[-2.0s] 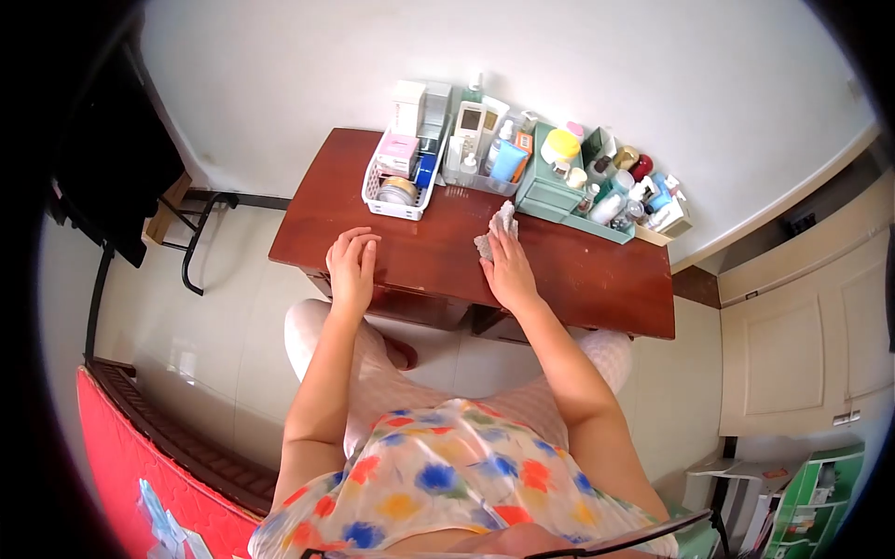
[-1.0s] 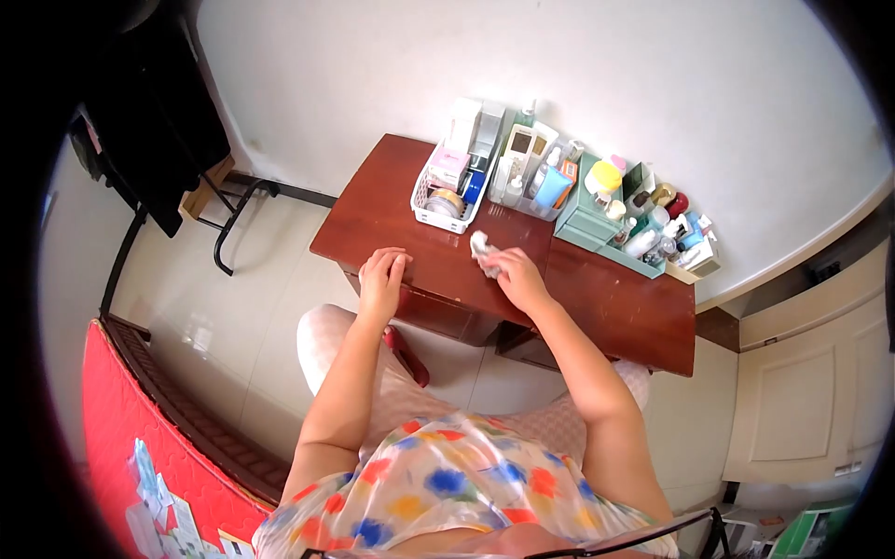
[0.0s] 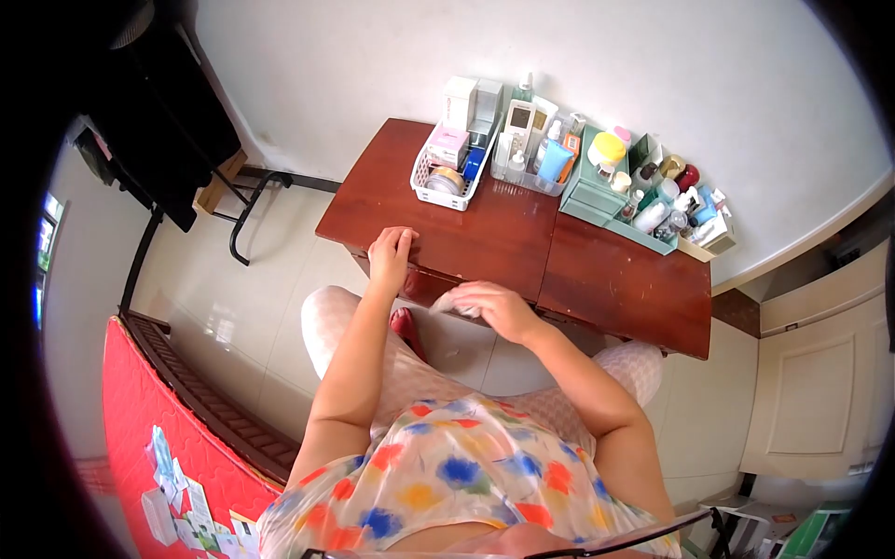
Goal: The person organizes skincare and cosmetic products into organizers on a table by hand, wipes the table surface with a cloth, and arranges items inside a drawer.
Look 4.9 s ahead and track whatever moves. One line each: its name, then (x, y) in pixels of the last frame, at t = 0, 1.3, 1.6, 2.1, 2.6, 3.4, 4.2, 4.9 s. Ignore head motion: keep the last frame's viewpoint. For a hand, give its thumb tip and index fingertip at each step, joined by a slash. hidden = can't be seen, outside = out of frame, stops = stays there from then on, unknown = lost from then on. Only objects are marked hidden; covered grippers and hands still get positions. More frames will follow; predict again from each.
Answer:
crumpled white wiping cloth: (452, 302) (402, 202) (397, 202) (425, 155) (403, 130) (364, 212) (511, 284) (550, 269)
left hand: (407, 233)/(412, 236) (361, 222)/(358, 211) (385, 217)/(381, 190) (416, 169)/(427, 153) (394, 136)/(400, 124) (345, 235)/(363, 214) (511, 275)/(508, 268) (421, 265)/(427, 264)
right hand: (481, 306)/(458, 298) (384, 234)/(386, 207) (399, 215)/(393, 196) (418, 230)/(416, 224) (418, 233)/(415, 229) (423, 232)/(418, 230) (514, 293)/(519, 269) (554, 277)/(557, 266)

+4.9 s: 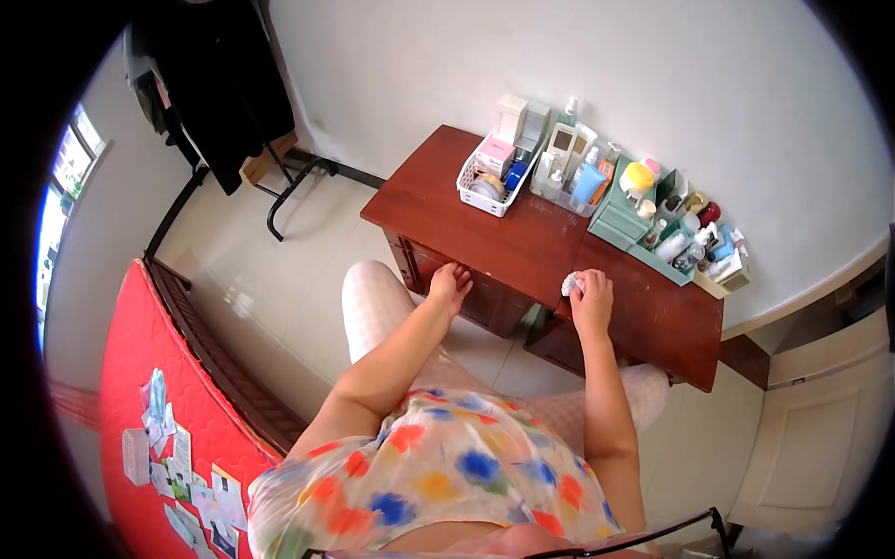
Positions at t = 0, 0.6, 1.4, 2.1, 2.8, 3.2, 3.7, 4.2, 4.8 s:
wooden drawer: (461, 274) (456, 272) (443, 287) (433, 299) (431, 301) (431, 305) (436, 304) (434, 308) (432, 312)
left hand: (454, 261)/(459, 261) (444, 256)/(448, 254) (417, 287)/(425, 299) (402, 308)/(402, 326) (402, 319)/(406, 326) (406, 327)/(408, 331) (405, 316)/(403, 303) (401, 352)/(412, 342) (395, 349)/(401, 336)
right hand: (575, 288)/(580, 277) (574, 287)/(579, 275) (564, 278)/(578, 260) (554, 277)/(569, 258) (526, 286)/(533, 270) (499, 296)/(497, 285) (456, 334)/(456, 324) (449, 379)/(446, 359) (435, 355)/(441, 346)

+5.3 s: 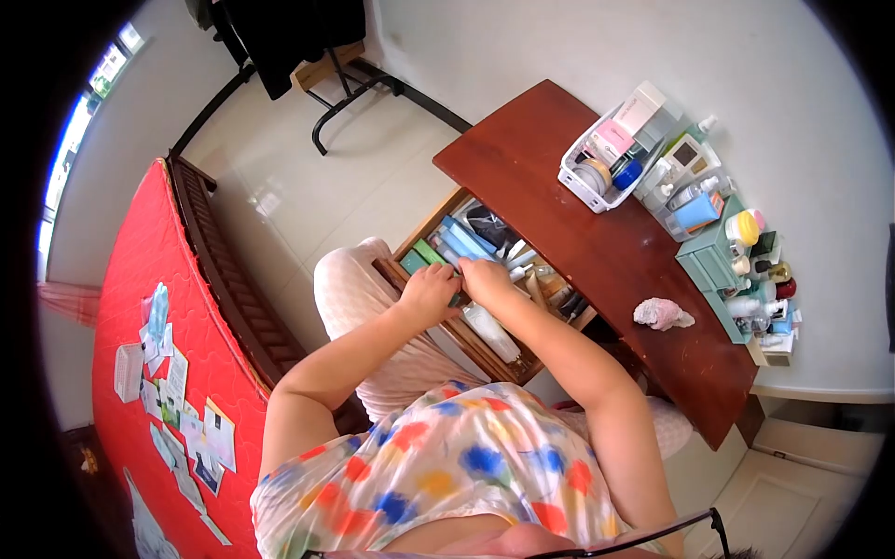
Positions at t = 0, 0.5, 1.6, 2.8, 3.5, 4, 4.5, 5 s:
dark green box: (417, 264) (417, 264) (425, 274) (521, 144) stops
slim light green box: (431, 254) (431, 254) (440, 255) (558, 156) stops
long light blue box: (468, 240) (468, 240) (468, 240) (468, 240) (468, 240) (468, 240) (488, 261) (542, 208)
long gray cosmetic box: (446, 250) (446, 250) (446, 250) (446, 250) (446, 250) (449, 254) (461, 273) (503, 185)
left hand: (457, 315)/(456, 291) (452, 306)/(454, 286) (445, 306)/(449, 290) (516, 187)/(528, 169) (464, 279)/(473, 268) (465, 283)/(473, 272) (452, 291)/(471, 271) (489, 209)/(515, 200)
right hand: (463, 276)/(465, 271) (461, 268)/(458, 255) (461, 274)/(455, 260) (551, 189)/(551, 178) (499, 285)/(503, 279) (493, 266)/(499, 261) (506, 292)/(517, 284) (549, 237)/(567, 238)

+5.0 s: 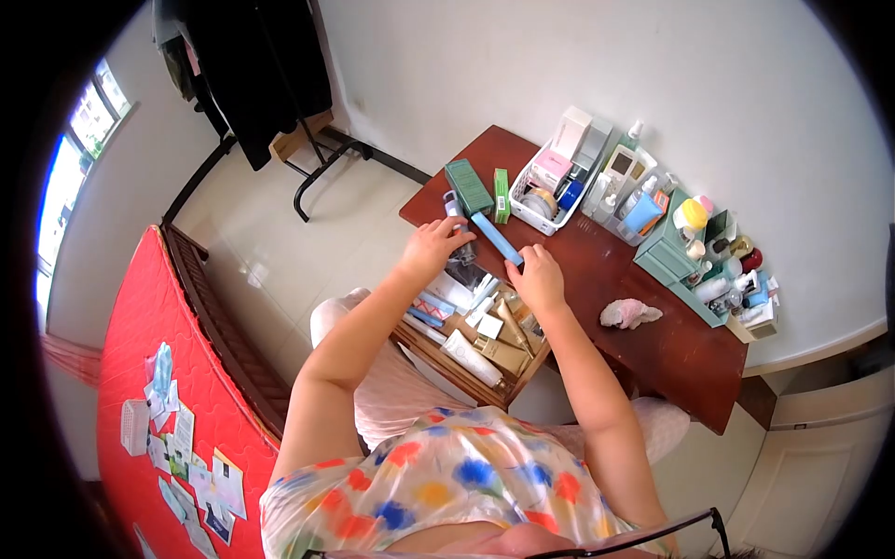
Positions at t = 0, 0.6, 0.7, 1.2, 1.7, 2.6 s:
dark green box: (468, 186) (468, 186) (468, 186) (477, 166) stops
slim light green box: (501, 196) (501, 196) (501, 184) (500, 168) stops
long light blue box: (496, 239) (510, 242) (506, 235) (504, 214) stops
long gray cosmetic box: (457, 224) (462, 206) (462, 202) (463, 189) stops
left hand: (451, 247)/(471, 235) (472, 240)/(469, 212) (470, 233)/(468, 207) (465, 226)/(467, 196) (417, 305)/(416, 300) (433, 318)/(435, 309)
right hand: (507, 264)/(523, 261) (513, 265)/(531, 267) (507, 259)/(525, 261) (505, 240)/(519, 245) (468, 329)/(472, 325) (450, 314)/(457, 304)

